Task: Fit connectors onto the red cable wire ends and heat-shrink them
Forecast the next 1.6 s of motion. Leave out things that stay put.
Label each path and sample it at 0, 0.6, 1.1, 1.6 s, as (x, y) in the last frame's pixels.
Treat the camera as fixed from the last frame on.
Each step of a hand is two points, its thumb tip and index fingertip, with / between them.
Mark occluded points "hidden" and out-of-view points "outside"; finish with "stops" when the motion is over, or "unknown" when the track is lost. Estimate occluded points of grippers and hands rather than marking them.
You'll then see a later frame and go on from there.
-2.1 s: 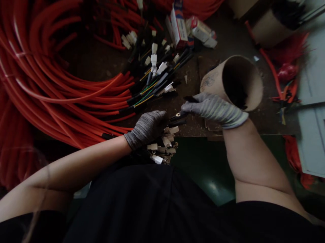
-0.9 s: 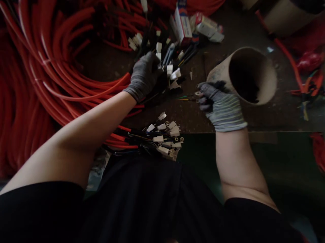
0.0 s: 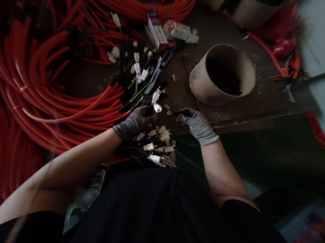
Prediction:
bunch of black heat-shrink sleeves: (184, 113) (175, 113) (180, 106) (176, 106)
right hand: (176, 116)/(175, 115) (165, 115)/(168, 119) (173, 112)/(172, 110) (170, 111)/(171, 110)

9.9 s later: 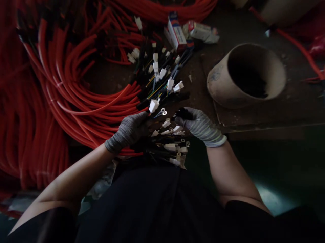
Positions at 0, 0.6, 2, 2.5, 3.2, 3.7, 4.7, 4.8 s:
red cable with white connector and ring terminals: (150, 114) (152, 117) (157, 124) (155, 120) (155, 121) (152, 118) (153, 120) (153, 121)
bunch of black heat-shrink sleeves: (184, 114) (178, 114) (175, 111) (176, 108) (170, 116) (173, 105) (171, 108) (176, 104)
left hand: (151, 121)/(150, 120) (155, 125)/(151, 121) (156, 126)/(156, 126) (155, 125)/(152, 125) (155, 127)/(153, 126) (155, 122)/(149, 128) stops
right hand: (172, 119)/(174, 116) (165, 119)/(169, 120) (166, 118)/(167, 113) (165, 115)/(168, 114) (157, 128)/(160, 127) (161, 113)/(164, 111) (162, 113)/(168, 116) (163, 113)/(167, 116)

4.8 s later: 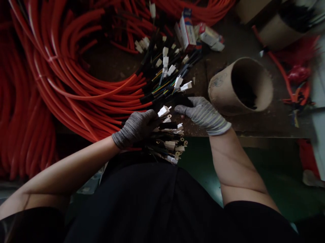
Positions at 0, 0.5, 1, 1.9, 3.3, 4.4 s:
red cable with white connector and ring terminals: hidden hidden hidden (176, 114) (174, 122) (174, 121)
bunch of black heat-shrink sleeves: (184, 102) (177, 106) (174, 110) (210, 118) (201, 112) (198, 113)
left hand: (162, 120)/(153, 124) (160, 121)/(154, 123) (159, 121)/(154, 122) (176, 125)/(173, 124) (174, 126)/(170, 126) (174, 125)/(171, 126)
right hand: (169, 110)/(172, 113) (166, 112)/(172, 116) (162, 114)/(167, 116) (200, 114)/(197, 115) (189, 117)/(190, 118) (189, 116)/(186, 118)

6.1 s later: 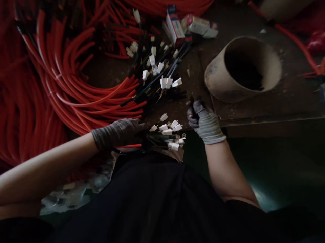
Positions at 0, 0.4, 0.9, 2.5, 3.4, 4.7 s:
bunch of black heat-shrink sleeves: (194, 108) (195, 107) (192, 110) (192, 99) (186, 105) (187, 111)
left hand: (144, 134)/(147, 126) (166, 125)/(163, 126) (169, 118)/(168, 118) (166, 115)/(164, 117) (165, 117)/(163, 119) (155, 118)/(151, 121)
right hand: (193, 100)/(191, 108) (189, 108)/(191, 107) (183, 110)/(184, 112) (180, 103)/(179, 106) (175, 109)/(175, 110) (181, 113)/(181, 110)

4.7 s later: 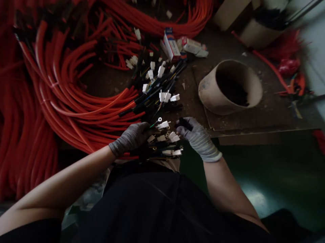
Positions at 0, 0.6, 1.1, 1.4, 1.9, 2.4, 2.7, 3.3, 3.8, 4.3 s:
red cable with white connector and ring terminals: (151, 128) (150, 124) (151, 125) (150, 124) (153, 120) (153, 126) (154, 127) (153, 125) (156, 128) (155, 129)
bunch of black heat-shrink sleeves: (185, 124) (178, 122) (172, 127) (177, 123) (181, 120) (178, 119) (176, 120) hidden hidden hidden
left hand: (154, 129)/(149, 131) (153, 125)/(149, 128) (154, 127)/(149, 128) (154, 127)/(150, 126) (151, 126)/(151, 121) (153, 128)/(153, 128) (154, 129)/(154, 128) (152, 127)/(155, 122) stops
right hand: (179, 125)/(179, 122) (171, 123)/(171, 123) (165, 129)/(163, 126) (172, 124)/(173, 124) (176, 119)/(174, 120) (170, 120)/(169, 122) (168, 122)/(170, 127) (172, 116)/(169, 111) (166, 117)/(168, 121) (162, 120)/(166, 126)

